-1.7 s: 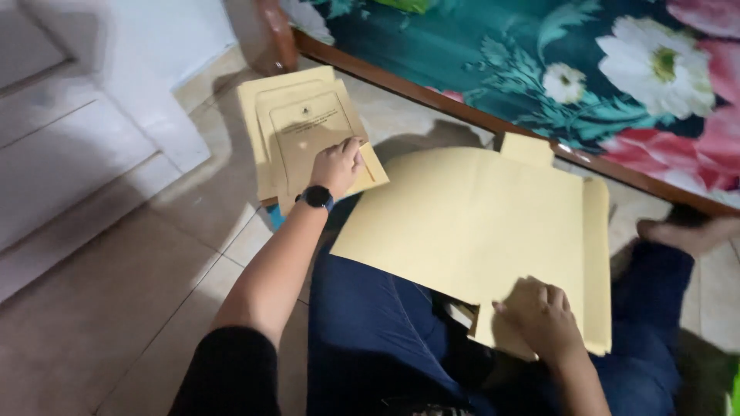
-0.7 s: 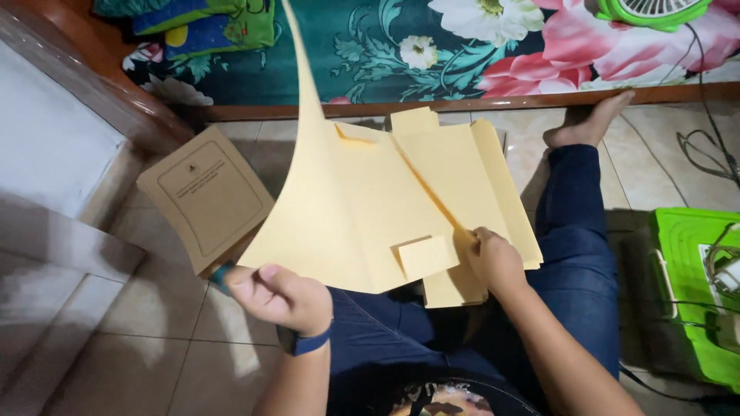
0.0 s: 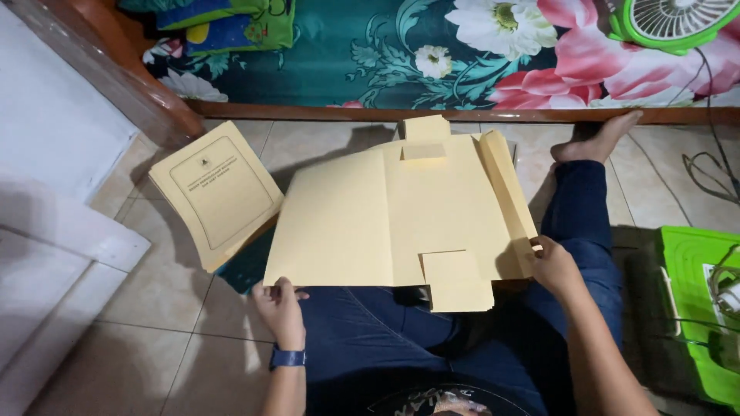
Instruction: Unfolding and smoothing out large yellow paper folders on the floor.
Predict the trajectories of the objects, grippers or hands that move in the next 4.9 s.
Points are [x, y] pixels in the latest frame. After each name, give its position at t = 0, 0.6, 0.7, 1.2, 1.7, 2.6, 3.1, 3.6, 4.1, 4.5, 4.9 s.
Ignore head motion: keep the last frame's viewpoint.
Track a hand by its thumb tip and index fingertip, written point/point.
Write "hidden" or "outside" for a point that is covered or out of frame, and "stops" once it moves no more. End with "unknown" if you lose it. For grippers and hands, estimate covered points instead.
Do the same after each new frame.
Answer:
left hand: [286, 280]/[267, 272] [336, 248]/[328, 240] [379, 241]/[376, 232] [411, 234]/[398, 212] [405, 231]/[396, 213] [401, 229]/[393, 212] [410, 235]/[395, 210] [415, 241]/[401, 210] [413, 235]/[399, 213] [411, 234]/[397, 212] [407, 234]/[395, 213]
right hand: [530, 258]/[531, 246] [524, 258]/[534, 233] [525, 260]/[536, 229] [495, 248]/[490, 225] [457, 164]/[474, 141] [456, 294]/[468, 224] [450, 234]/[470, 210] [404, 158]/[426, 136] [432, 153]/[447, 133] [467, 235]/[487, 201] [433, 300]/[441, 228]

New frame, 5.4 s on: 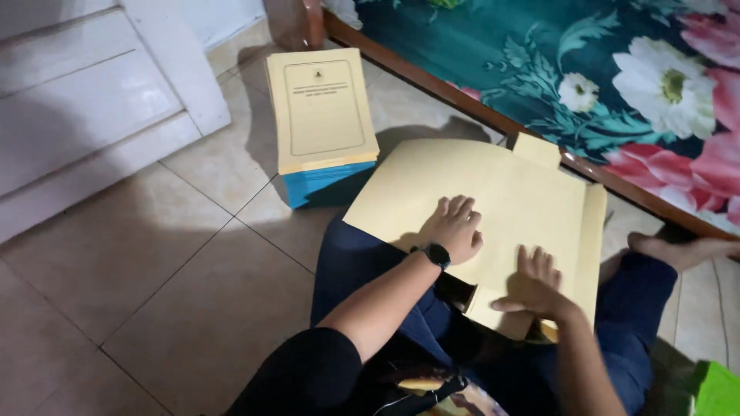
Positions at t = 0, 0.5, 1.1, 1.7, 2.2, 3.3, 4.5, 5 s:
yellow paper folder: [323, 107] [323, 107] [331, 105] [523, 132] [534, 105] [490, 223] [487, 214] [487, 214]
left hand: [475, 234]/[472, 220] [374, 157]/[359, 141] [345, 134]/[345, 138] [446, 171]/[433, 144] [423, 120]/[415, 104] [484, 249]/[482, 223] [485, 243]/[482, 222] [480, 235]/[475, 218]
right hand: [490, 306]/[512, 258] [497, 274]/[501, 235] [498, 273]/[501, 243] [502, 259]/[529, 247] [536, 269]/[557, 255] [584, 317]/[590, 309] [562, 198]/[583, 190] [526, 285]/[549, 248]

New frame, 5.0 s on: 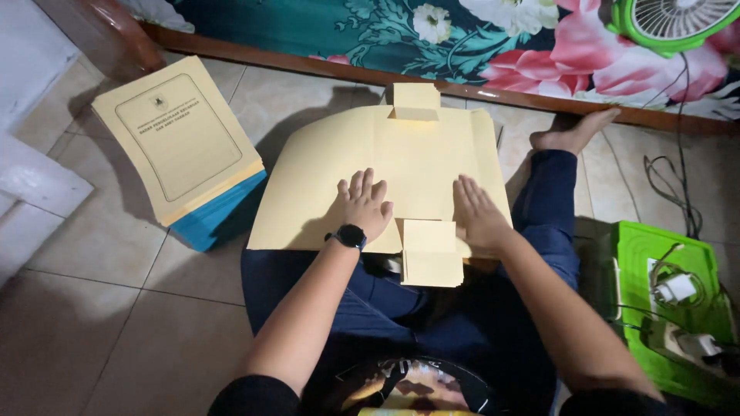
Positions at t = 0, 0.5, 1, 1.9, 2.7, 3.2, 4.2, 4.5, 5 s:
yellow paper folder: [179, 138] [179, 138] [179, 138] [179, 138] [179, 138] [179, 138] [178, 125] [209, 123] [365, 70]
left hand: [390, 200]/[382, 185] [402, 213]/[379, 184] [405, 222]/[380, 184] [407, 213]/[385, 182] [429, 217]/[438, 207] [417, 198]/[428, 182] [239, 161]/[228, 156] [244, 132]/[241, 128] [329, 151]/[337, 142]
right hand: [451, 225]/[459, 181] [415, 281]/[417, 210] [435, 236]/[457, 192] [395, 137]/[411, 111] [449, 201]/[456, 192] [472, 194]/[469, 188] [448, 208]/[457, 175] [443, 207]/[456, 176] [456, 197]/[448, 185]

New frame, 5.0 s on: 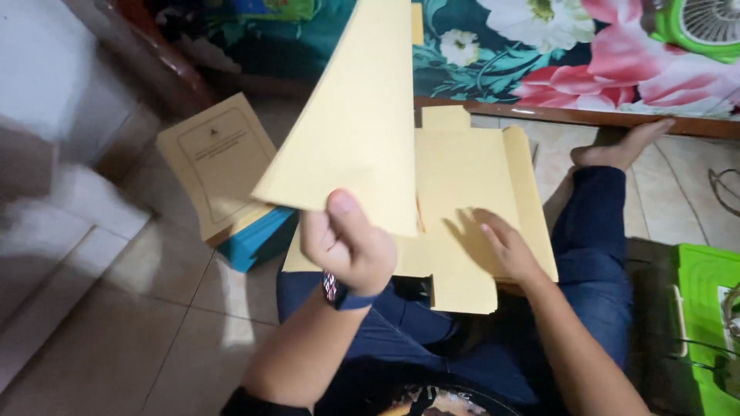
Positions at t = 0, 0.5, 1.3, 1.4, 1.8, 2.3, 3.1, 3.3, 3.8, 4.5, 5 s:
yellow paper folder: [358, 133] [373, 145] [408, 208] stops
left hand: [336, 200]/[344, 190] [266, 186]/[241, 182] [420, 230]/[423, 203] [422, 224]/[424, 197] [425, 220]/[416, 197] [419, 224]/[409, 201] stops
right hand: [485, 228]/[477, 214] [488, 232]/[505, 204] [519, 239]/[523, 219] [518, 239]/[524, 218] [522, 238]/[527, 216] [536, 233]/[542, 208] [487, 165]/[497, 141] [481, 158]/[498, 134] [465, 289]/[480, 214] [479, 290]/[509, 222] [439, 231]/[457, 183]

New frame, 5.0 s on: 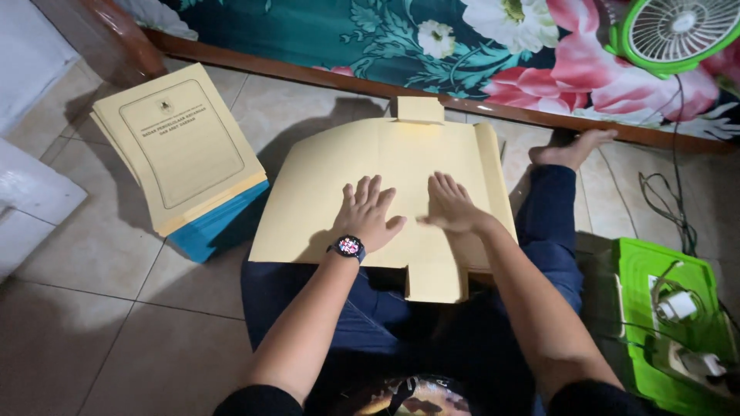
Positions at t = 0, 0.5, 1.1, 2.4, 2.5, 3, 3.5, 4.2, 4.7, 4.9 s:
left hand: [401, 214]/[391, 191] [401, 211]/[391, 191] [399, 211]/[383, 187] [395, 207]/[383, 185] [394, 207]/[382, 185] [374, 225]/[370, 203] [349, 213]/[343, 194] [257, 162]/[230, 155] [237, 156]/[234, 162] [227, 165]/[231, 162]
right hand: [415, 221]/[432, 175] [394, 139]/[415, 116] [447, 150]/[472, 130] [456, 198]/[470, 174] [458, 229]/[474, 197] [404, 249]/[405, 210] [365, 209]/[369, 179] [367, 208]/[373, 179] stops

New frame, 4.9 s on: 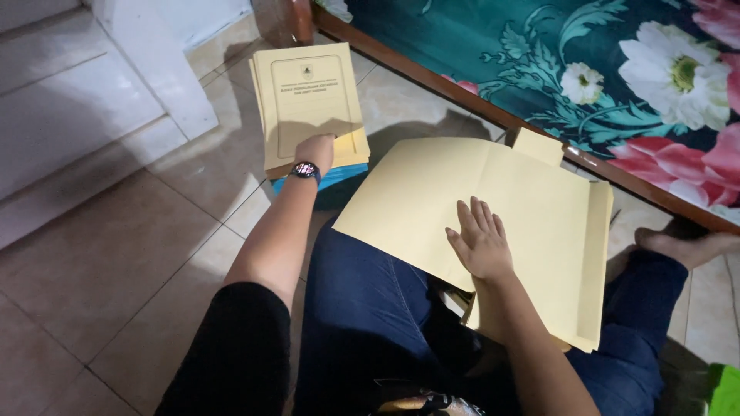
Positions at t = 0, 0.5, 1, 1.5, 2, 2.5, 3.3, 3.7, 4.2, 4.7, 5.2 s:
yellow paper folder: [310, 107] [451, 123] [483, 87] [483, 198] [483, 221] [485, 220] [477, 218] stops
left hand: [330, 144]/[334, 142] [437, 94]/[442, 85] [369, 110]/[336, 74] [376, 216]/[350, 191] [389, 262]/[351, 234] [479, 247]/[478, 224] [475, 243]/[476, 222] [470, 241]/[473, 218] [475, 240]/[477, 220] [487, 256]/[475, 223] [488, 298]/[485, 226]
right hand: [447, 230]/[462, 205] [480, 223]/[486, 204] [534, 245]/[520, 229] [586, 301]/[572, 310] [597, 325]/[594, 323] [581, 326]/[588, 327] [557, 287]/[584, 275] [681, 224]/[672, 190] [526, 298]/[547, 246] [490, 330]/[534, 267] [504, 210]/[525, 190]

